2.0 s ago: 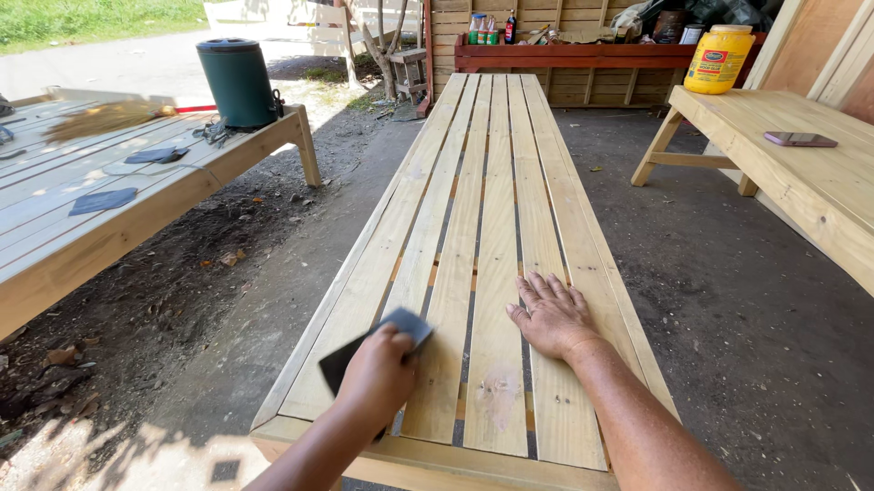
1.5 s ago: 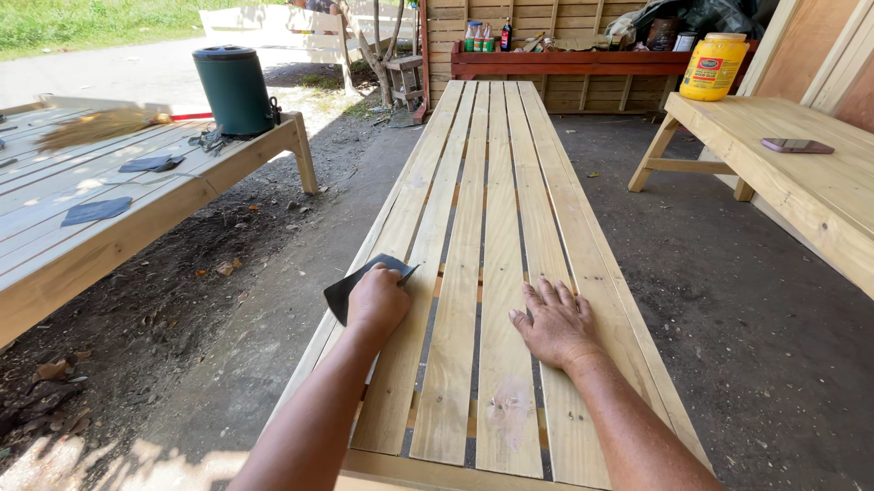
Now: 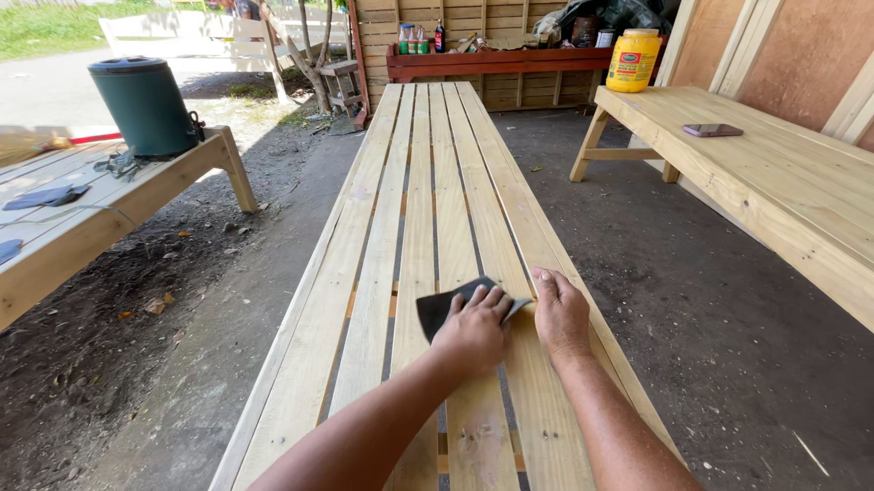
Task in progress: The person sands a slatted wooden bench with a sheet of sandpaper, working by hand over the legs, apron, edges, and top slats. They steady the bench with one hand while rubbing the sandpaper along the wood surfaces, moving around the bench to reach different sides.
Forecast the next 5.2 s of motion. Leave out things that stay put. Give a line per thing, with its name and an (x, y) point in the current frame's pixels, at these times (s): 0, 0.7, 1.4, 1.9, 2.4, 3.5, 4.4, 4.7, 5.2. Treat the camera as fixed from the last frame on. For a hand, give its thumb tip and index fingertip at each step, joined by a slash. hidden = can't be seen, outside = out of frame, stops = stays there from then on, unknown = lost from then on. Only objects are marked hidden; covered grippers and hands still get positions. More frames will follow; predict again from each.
dark gray sandpaper sheet: (464, 308) (452, 243) (507, 341) (672, 299) (596, 330) (599, 481) (591, 391) (631, 479) (614, 490)
left hand: (503, 326)/(503, 293) (493, 242)/(477, 223) (550, 336)/(542, 329) (571, 275)/(569, 267) (545, 272)/(541, 268) (547, 287)/(574, 291) (516, 258)/(569, 261) (532, 255)/(580, 260) (591, 269)/(604, 284)
right hand: (545, 273)/(535, 271) (526, 291)/(522, 289) (560, 267)/(560, 255) (711, 288)/(685, 272) (598, 359)/(554, 367) (574, 470)/(572, 438) (612, 412)/(563, 394) outside/(612, 432) outside/(583, 465)

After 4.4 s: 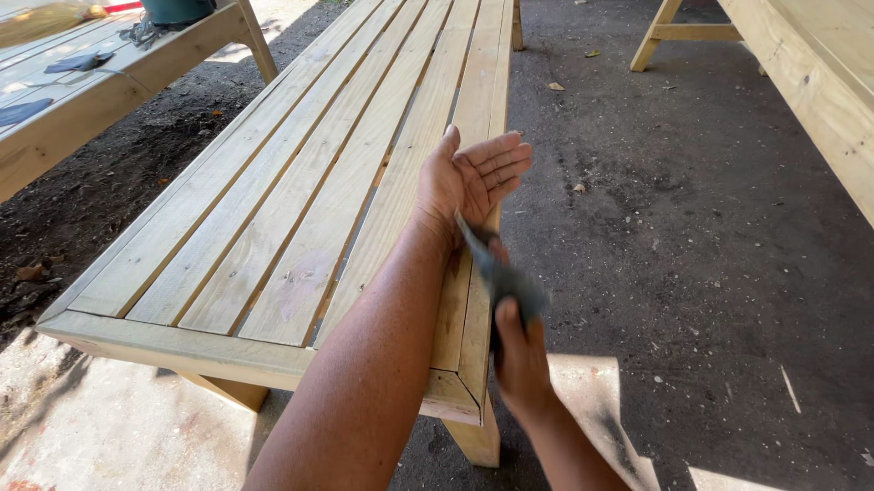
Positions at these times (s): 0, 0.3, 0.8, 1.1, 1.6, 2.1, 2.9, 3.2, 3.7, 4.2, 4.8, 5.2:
dark gray sandpaper sheet: (503, 280) (487, 360) (504, 376) (499, 401) (495, 359) (506, 305) (507, 359) (507, 378) (511, 381) (507, 373) (497, 357) (554, 379)
left hand: (452, 129)/(519, 137) (467, 125)/(530, 136) (532, 145)/(562, 169) (569, 175)/(563, 203) (582, 200)/(549, 246) (584, 198)/(550, 246) (597, 222)/(560, 261) (587, 259)/(556, 272) (578, 250)/(557, 262) (577, 256)/(566, 254) (585, 252)/(569, 252) (602, 267)/(581, 269)
right hand: (509, 301)/(482, 282) (501, 390)/(492, 317) (502, 383)/(489, 351) (491, 391)/(472, 379) (482, 370)/(450, 399) (495, 318)/(463, 323) (469, 364)/(467, 363) (500, 361)/(481, 359) (507, 365)/(485, 364) (495, 365)/(477, 364) (482, 368)/(458, 365) (557, 404)/(547, 408)

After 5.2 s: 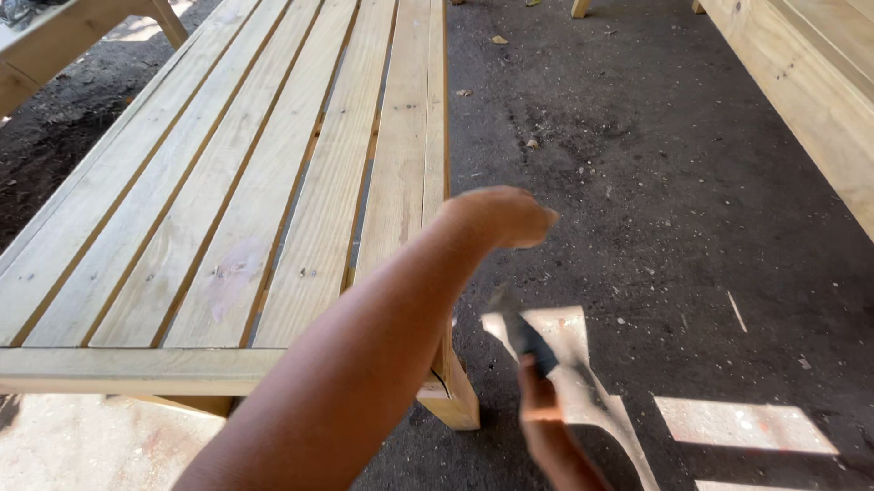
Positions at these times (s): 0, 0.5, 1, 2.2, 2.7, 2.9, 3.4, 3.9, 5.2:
dark gray sandpaper sheet: (524, 334) hidden hidden (490, 367) (481, 375) (464, 371) hidden hidden hidden
left hand: (558, 217)/(538, 222) (611, 231)/(594, 224) (594, 226)/(577, 222) (577, 222)/(556, 239) (552, 239)/(543, 243) (664, 389)/(625, 372) (483, 348)/(477, 329) (501, 352)/(489, 337) (506, 316)/(486, 291)
right hand: (529, 357)/(521, 362) (459, 361)/(446, 374) (452, 352)/(440, 368) (485, 359)/(470, 372) (469, 367)/(453, 386) (466, 376)/(457, 383) (458, 365)/(446, 353) (461, 392)/(452, 384) (458, 392)/(450, 381)

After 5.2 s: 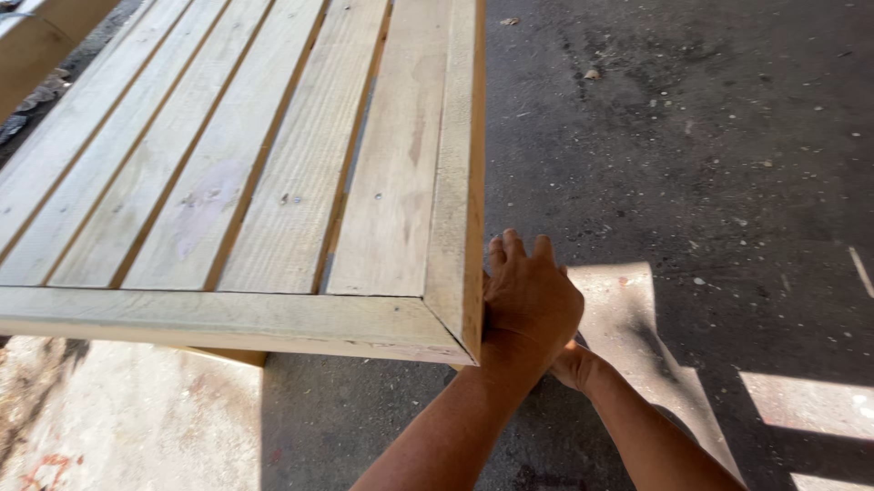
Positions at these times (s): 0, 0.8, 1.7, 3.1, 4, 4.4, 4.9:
left hand: (557, 269)/(533, 240) (547, 234)/(550, 233) (550, 238)/(556, 238) (545, 235)/(549, 239) (546, 249)/(554, 262) (556, 256)/(561, 271) (557, 269)/(559, 284)
right hand: (498, 354)/(491, 342) (492, 348)/(488, 346) (517, 334)/(505, 345) (502, 352)/(506, 364) (491, 329)/(483, 335) (496, 352)/(488, 333) (500, 324)/(485, 319)

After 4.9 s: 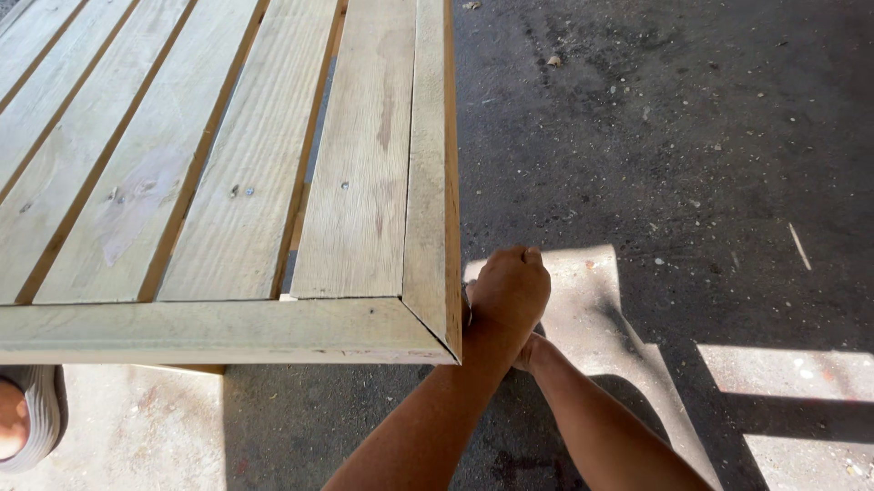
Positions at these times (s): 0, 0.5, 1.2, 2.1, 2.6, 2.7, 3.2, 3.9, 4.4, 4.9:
dark gray sandpaper sheet: hidden hidden (491, 309) (524, 263) (476, 325) (483, 277) (474, 238) (471, 315) (458, 113) (456, 119)
left hand: (528, 255)/(529, 270) (528, 250)/(535, 260) (752, 257)/(694, 243) outside outside outside/(390, 3) (389, 69)/(400, 71) (405, 121)/(415, 93) (406, 138)/(412, 107) (396, 132)/(404, 98)
right hand: (472, 312)/(457, 307) (481, 328)/(479, 324) (470, 319)/(455, 321) (545, 244)/(520, 249) (486, 288)/(488, 267) (487, 263)/(495, 230) (478, 276)/(512, 245) (457, 378)/(461, 263) (432, 168)/(437, 104) (452, 188)/(438, 112)

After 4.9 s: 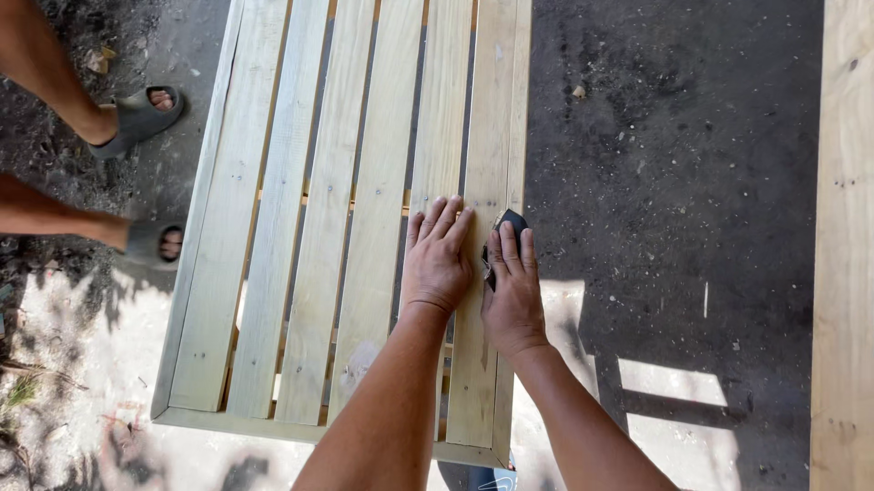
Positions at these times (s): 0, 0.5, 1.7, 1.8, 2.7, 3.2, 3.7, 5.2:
dark gray sandpaper sheet: (504, 243) (490, 367) (489, 386) (491, 355) (495, 375) (496, 366) (499, 351) (526, 306)
left hand: (458, 238)/(467, 207) (457, 242)/(466, 210) (457, 235)/(463, 205) (459, 239)/(466, 204) (457, 237)/(466, 200) (463, 231)/(464, 204) (492, 311)/(489, 281) (487, 255)/(483, 212)
right hand: (493, 290)/(494, 239) (474, 384)/(483, 338) (504, 360)/(514, 339) (505, 327)/(506, 311) (503, 353)/(518, 339) (508, 341)/(518, 327) (520, 313)/(530, 290) (522, 306)/(484, 309)

